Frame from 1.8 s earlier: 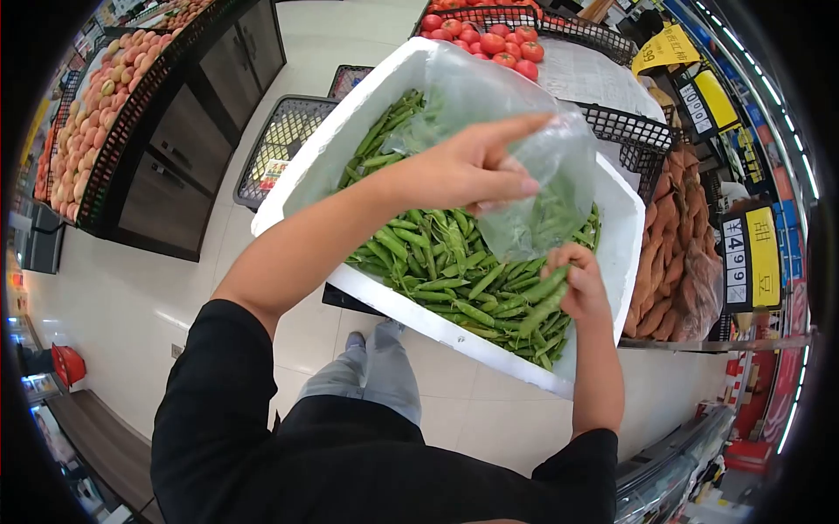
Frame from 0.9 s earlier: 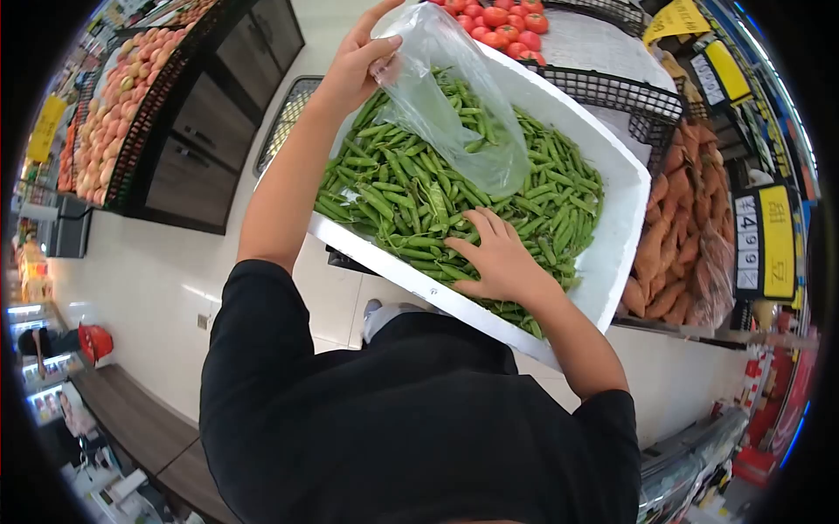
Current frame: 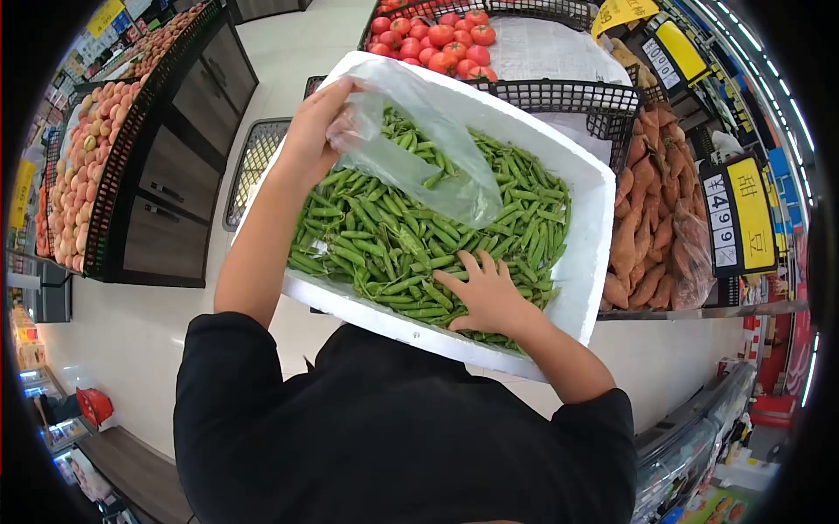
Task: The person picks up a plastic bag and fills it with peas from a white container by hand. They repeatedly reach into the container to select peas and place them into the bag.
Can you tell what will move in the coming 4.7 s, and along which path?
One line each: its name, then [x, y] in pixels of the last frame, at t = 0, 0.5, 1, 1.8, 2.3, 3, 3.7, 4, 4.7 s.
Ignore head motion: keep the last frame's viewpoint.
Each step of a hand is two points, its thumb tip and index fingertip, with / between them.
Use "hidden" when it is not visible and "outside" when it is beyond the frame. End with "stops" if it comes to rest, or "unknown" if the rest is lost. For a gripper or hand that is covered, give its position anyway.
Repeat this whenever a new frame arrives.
clear plastic bag: [422, 144] [393, 155] [397, 176] [397, 183] [405, 181] [397, 181] stops
left hand: [347, 80]/[374, 85] [295, 90]/[353, 68] [304, 84]/[355, 63] [300, 80]/[349, 57] [311, 86]/[360, 68] [303, 75]/[354, 56] [299, 84]/[351, 67] [299, 85]/[348, 68] [293, 77]/[342, 50]
right hand: [457, 324]/[442, 272] [458, 302]/[446, 260] [460, 304]/[440, 263] [504, 233]/[516, 229] [503, 231]/[536, 195] [525, 227]/[534, 212] [539, 206]/[541, 203] [539, 206]/[541, 202] [509, 216]/[523, 193]

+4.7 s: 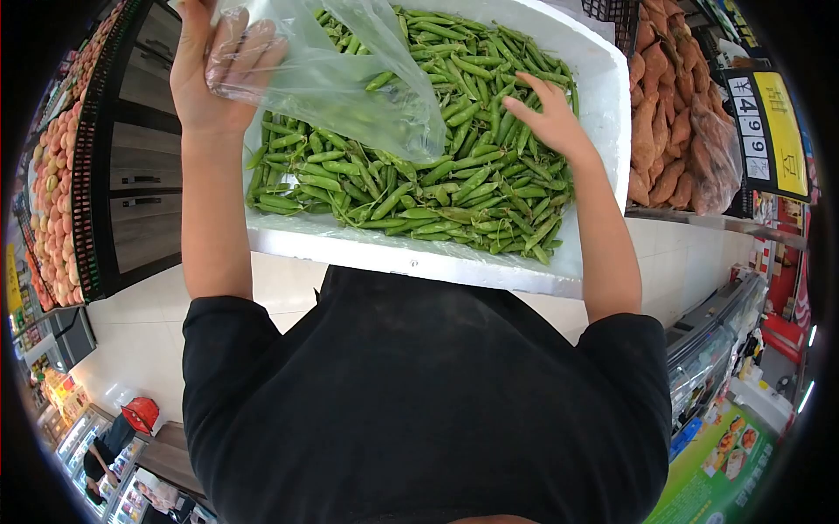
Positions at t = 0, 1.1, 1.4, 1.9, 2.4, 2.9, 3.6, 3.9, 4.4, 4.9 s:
clear plastic bag: [343, 81] [355, 71] [363, 74] [351, 69] [338, 64] [370, 73] [392, 77] [381, 36] [356, 53] [371, 75]
handful of green pea pods: hidden hidden hidden hidden [526, 91] [568, 96] [438, 89] hidden hidden hidden
left hand: [171, 13]/outside [184, 16]/outside [194, 13]/outside unknown
right hand: [507, 104]/[520, 77] [463, 141]/[483, 85] [481, 136]/[490, 83] [493, 131]/[502, 85] [514, 104]/[520, 67] [575, 87]/[568, 49] [425, 55]/[384, 52] outside [505, 72]/[484, 51] [510, 182]/[522, 139]

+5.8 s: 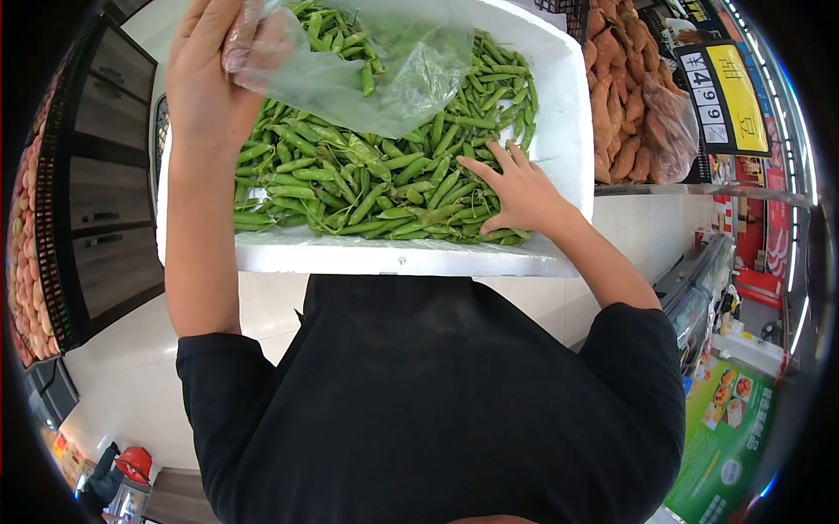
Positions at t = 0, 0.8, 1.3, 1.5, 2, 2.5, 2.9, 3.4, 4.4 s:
clear plastic bag: [361, 72] [365, 67] [359, 64] [358, 67] [357, 65] [355, 63] stops
handful of green pea pods: hidden hidden hidden hidden hidden hidden hidden [479, 153] [555, 103]
right hand: [490, 230]/[463, 159] [473, 239]/[455, 166] [478, 235]/[465, 170] [487, 217]/[476, 163] [485, 199]/[469, 148] [484, 184]/[480, 135] [483, 172]/[475, 116] [481, 182]/[462, 129] [538, 102]/[563, 65]

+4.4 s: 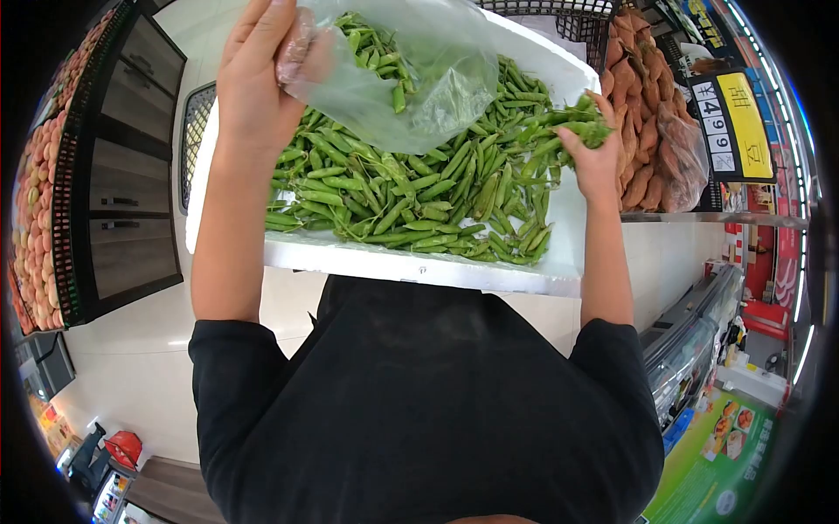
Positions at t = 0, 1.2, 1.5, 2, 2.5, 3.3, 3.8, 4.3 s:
clear plastic bag: [397, 79] [342, 28] [323, 23] [366, 29] [391, 45] [398, 42] [383, 45] [358, 57]
handful of green pea pods: [572, 131] [352, 11] [319, 8] hidden hidden hidden hidden hidden
single green pea pod: hidden hidden hidden hidden [414, 84] [451, 109] [415, 89] outside
right hand: [556, 130]/[580, 95] outside outside [429, 18]/[444, 12] [434, 163]/[429, 121] [465, 123]/[475, 120] [438, 89]/[428, 79] outside

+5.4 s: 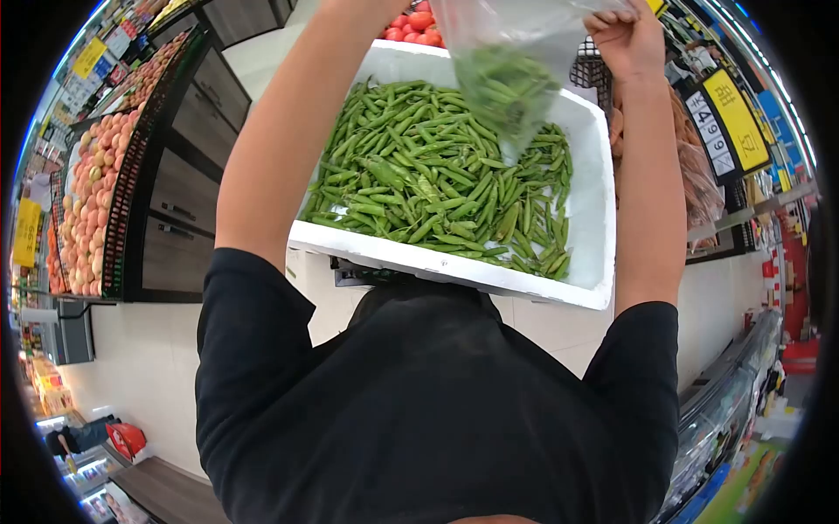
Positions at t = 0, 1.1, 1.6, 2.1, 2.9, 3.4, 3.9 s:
clear plastic bag: [509, 65] [537, 168] [535, 170] [536, 167] [532, 168] [538, 163] [546, 154]
left hand: outside [438, 165]/[429, 123] [436, 204]/[440, 139] [423, 202]/[442, 145] [409, 177]/[445, 153] [411, 175]/[447, 154] [414, 171]/[447, 154]
right hand: outside/[645, 25] [601, 169]/[591, 161] [600, 169]/[589, 163] [602, 176]/[591, 172] [595, 176]/[590, 172] [615, 158]/[607, 164] [617, 154]/[626, 142]

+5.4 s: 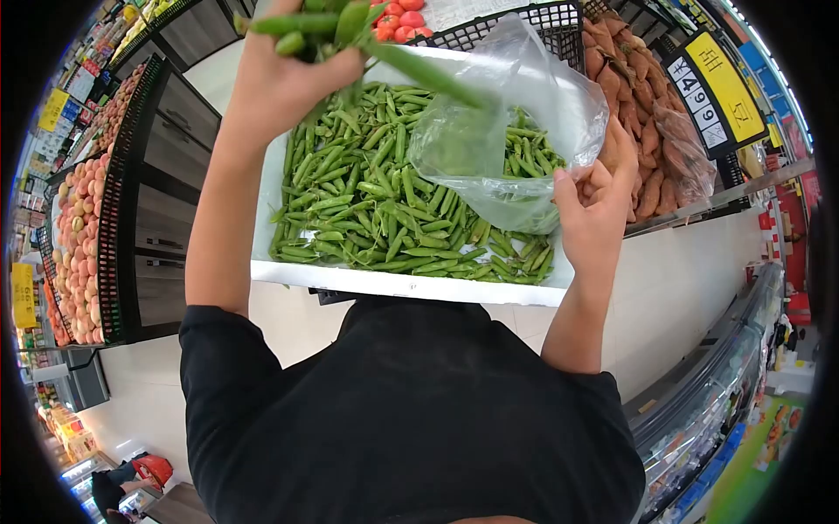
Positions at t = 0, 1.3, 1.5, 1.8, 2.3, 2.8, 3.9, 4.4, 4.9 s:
clear plastic bag: [505, 138] [503, 169] [500, 162] [503, 157] [505, 162] [505, 160] [501, 158] [507, 162] [506, 180]
handful of green pea pods: hidden hidden hidden hidden hidden hidden [336, 135] [493, 102] [467, 91]
left hand: [358, 50]/outside [377, 116]/[376, 92] [359, 181]/[362, 130] [358, 174]/[360, 135] [335, 176]/[348, 146] [340, 189]/[353, 156] [350, 152]/[363, 122] [516, 99]/[502, 83] [482, 87]/[460, 72]
right hand: [560, 172]/[607, 122] [609, 188]/[624, 159] [633, 197]/[629, 170] [599, 180]/[598, 166] [608, 182]/[595, 168] [609, 184]/[599, 171] [593, 178]/[596, 166] [552, 150]/[569, 189] [529, 116]/[542, 148]

